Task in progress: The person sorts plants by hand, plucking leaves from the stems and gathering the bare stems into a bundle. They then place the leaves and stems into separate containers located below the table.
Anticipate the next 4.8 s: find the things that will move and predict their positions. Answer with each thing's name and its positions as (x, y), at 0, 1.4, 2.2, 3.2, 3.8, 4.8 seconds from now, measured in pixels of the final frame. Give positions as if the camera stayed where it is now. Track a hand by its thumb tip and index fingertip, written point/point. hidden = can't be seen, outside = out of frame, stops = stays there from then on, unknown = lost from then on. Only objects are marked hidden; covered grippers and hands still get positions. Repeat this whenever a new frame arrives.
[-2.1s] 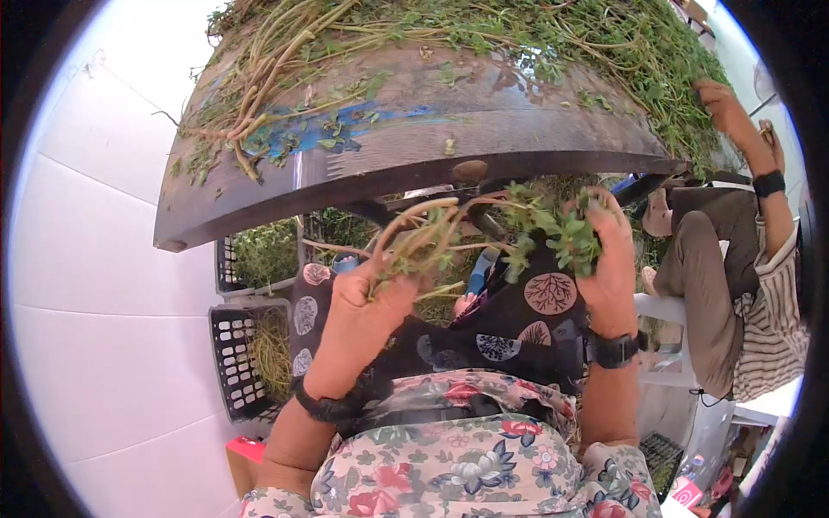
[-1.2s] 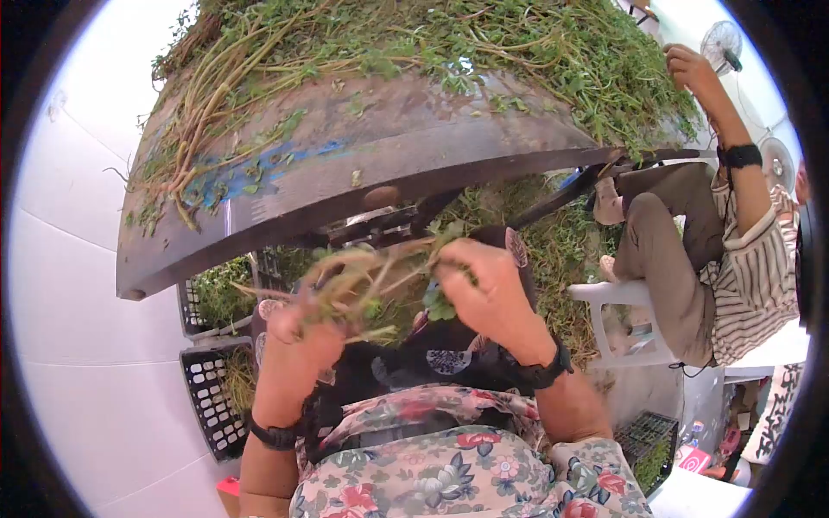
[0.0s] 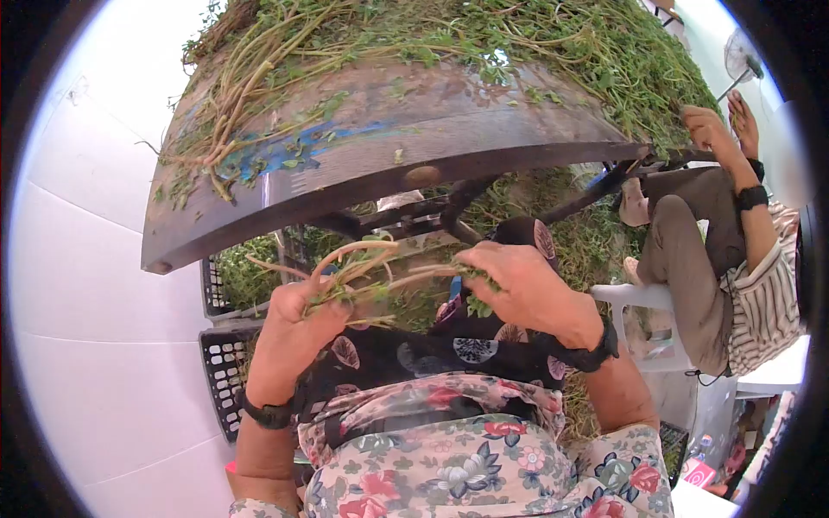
bundle of bare stems: (352, 278) (358, 288) (367, 277) (391, 272) (396, 270) (426, 261)
handful of green leaves: (479, 295) (451, 314) (532, 263) (481, 304) (460, 296) (510, 245)
left hand: (348, 300)/(352, 302) (342, 320)/(365, 312) (367, 305)/(378, 314) (404, 315)/(404, 275) (406, 308)/(403, 272) (419, 298)/(425, 267)
right hand: (472, 284)/(468, 259) (426, 288)/(407, 243) (538, 210)/(523, 200) (474, 275)/(472, 254) (445, 261)/(439, 250) (502, 222)/(493, 214)

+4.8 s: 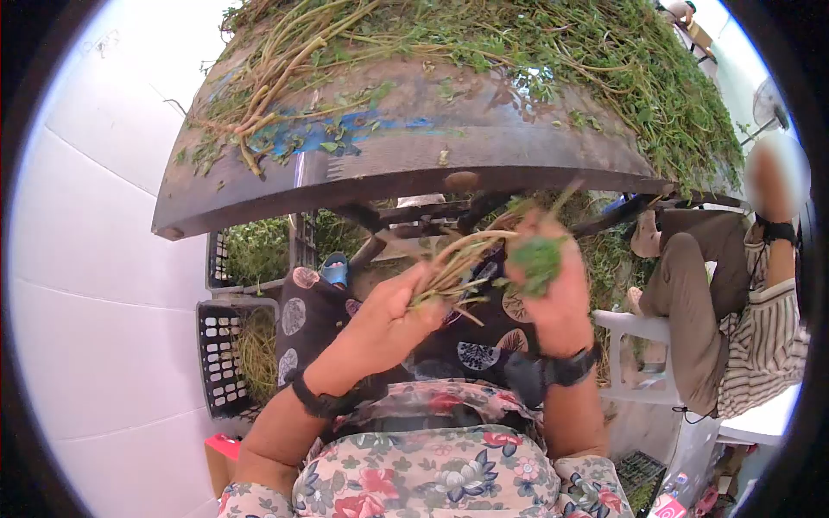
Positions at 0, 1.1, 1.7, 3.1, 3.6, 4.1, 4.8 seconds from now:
bundle of bare stems: (453, 265) (288, 270) (232, 285) (255, 368) (260, 379) (242, 380) hidden
handful of green leaves: (536, 262) (527, 272) (506, 277) (488, 283) (489, 287) (477, 287) (431, 345)
left hand: (444, 301)/(452, 271) (290, 284)/(295, 287) (227, 273)/(237, 280) (255, 373)/(257, 376) (258, 373)/(262, 376) (228, 375)/(233, 377) (380, 305)/(385, 293)
right hand: (532, 238)/(524, 228) (528, 235)/(518, 235) (510, 240)/(495, 240) (494, 250)/(486, 248) (486, 253)/(477, 256) (469, 253)/(461, 258) (408, 315)/(410, 304)

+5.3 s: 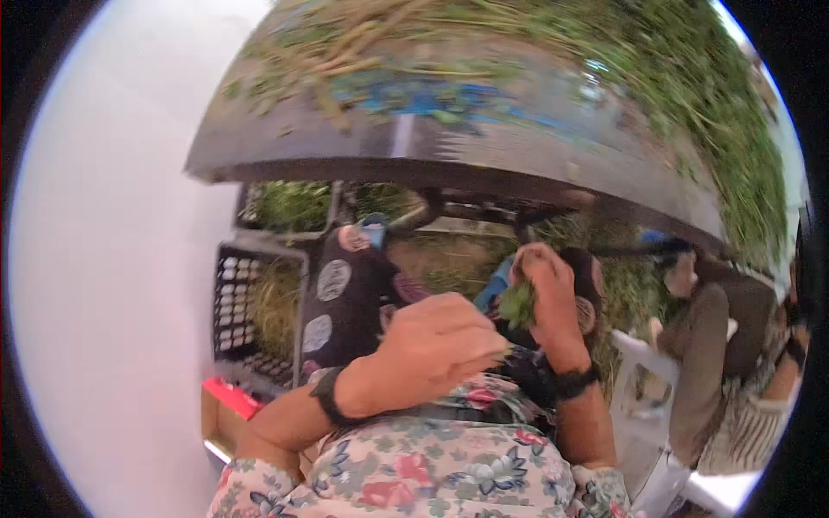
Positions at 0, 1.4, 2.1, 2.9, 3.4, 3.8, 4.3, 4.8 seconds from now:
handful of green leaves: (518, 304) (384, 270) (301, 264) (253, 212) hidden hidden hidden hidden
left hand: (483, 331)/(489, 322) (382, 235)/(399, 247) (290, 239)/(303, 242) (233, 197)/(256, 198) (348, 247)/(353, 239) (360, 254)/(360, 252) (371, 357)/(374, 356) (357, 146)/(372, 147)
right hand: (527, 269)/(520, 263) (683, 222)/(675, 214) (697, 170)/(681, 166) (699, 176)/(686, 167) (684, 165)/(680, 163) (670, 165)/(675, 162) (669, 168)/(682, 172) (667, 167)/(682, 168)

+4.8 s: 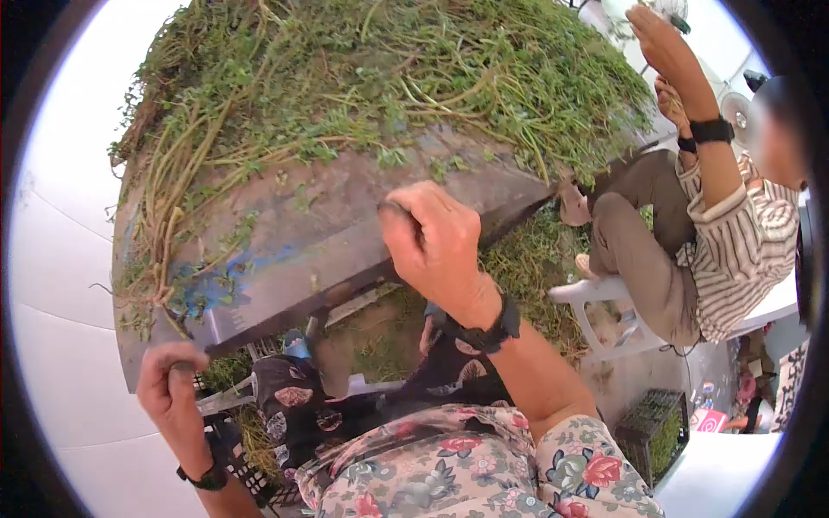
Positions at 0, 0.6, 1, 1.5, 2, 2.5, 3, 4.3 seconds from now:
left hand: (188, 363)/(195, 359) (248, 280)/(249, 259) (221, 273)/(228, 269) (220, 278)/(224, 268) (231, 268)/(237, 266) stops
right hand: (390, 212)/(399, 205) (393, 223)/(392, 203) (397, 204)/(392, 190) (191, 202)/(190, 190) (351, 206)/(353, 197) (356, 205)/(361, 196) stops

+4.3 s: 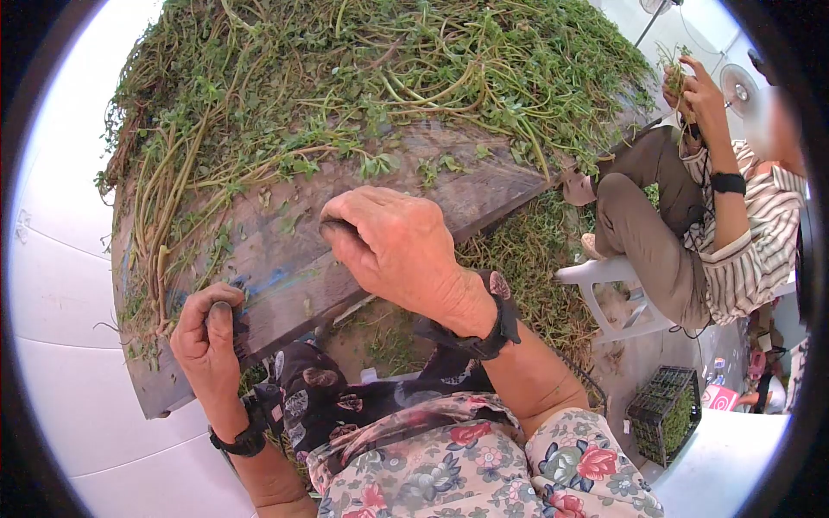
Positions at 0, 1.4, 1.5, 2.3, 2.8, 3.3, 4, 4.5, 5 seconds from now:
branching purslane plant: (158, 233) (158, 233) (158, 233) (158, 233) (155, 250) (176, 260) (148, 293) (174, 289) (193, 287)
left hand: (223, 301)/(231, 300) (223, 301)/(230, 300) (223, 301)/(230, 299) (209, 314)/(216, 307) (164, 304)/(144, 283) (202, 320)/(177, 292) (133, 355)/(126, 329) (156, 377)/(150, 352) (186, 348)/(187, 335)
right hand: (338, 230)/(343, 221) (341, 228)/(342, 218) (341, 229)/(341, 217) (337, 228)/(337, 217) (337, 228)/(335, 219) (336, 231)/(337, 220) (336, 231)/(335, 218) (336, 230)/(335, 217) (307, 259)/(302, 245)

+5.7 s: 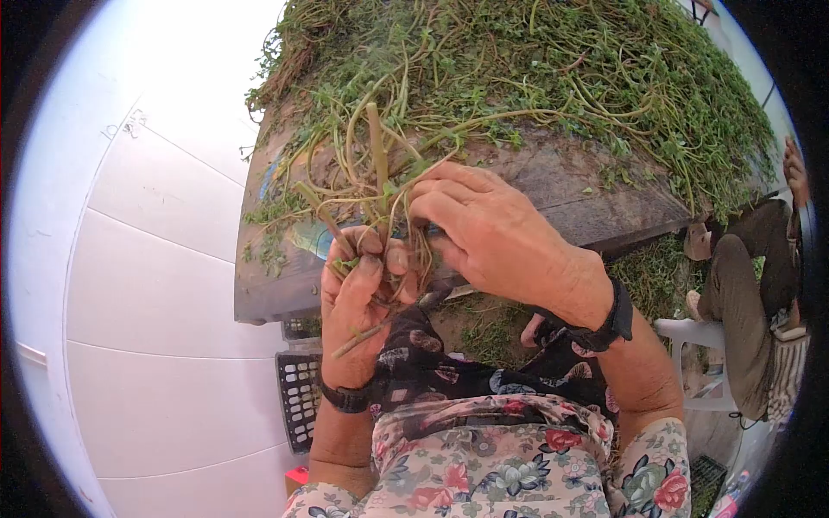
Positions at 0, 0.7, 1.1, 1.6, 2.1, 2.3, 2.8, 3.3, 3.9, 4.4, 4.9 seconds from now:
branching purslane plant: (378, 207) (373, 205) (373, 204) (373, 206) (361, 195) (353, 200) (353, 208) (365, 202) (385, 206) (396, 205) (390, 199)
long thick leafy stems: hidden hidden hidden hidden hidden hidden hidden hidden (545, 69) (527, 167) (664, 137)
left hand: (369, 256)/(373, 244) (365, 254)/(367, 243) (373, 254)/(370, 241) (383, 252)/(372, 238) (323, 243)/(327, 229) (318, 247)/(321, 235) (319, 254)/(329, 236) (333, 249)/(346, 240) (343, 251)/(358, 232) (364, 223)/(384, 190) (364, 224)/(376, 185)
right hand: (442, 232)/(433, 213) (441, 245)/(447, 235) (428, 238)/(439, 232) (426, 227)/(437, 218) (446, 200)/(443, 194) (507, 153)/(504, 137) (420, 264)/(411, 252) (424, 255)/(425, 247) (642, 32)/(599, 22) (552, 137)/(498, 157) unknown

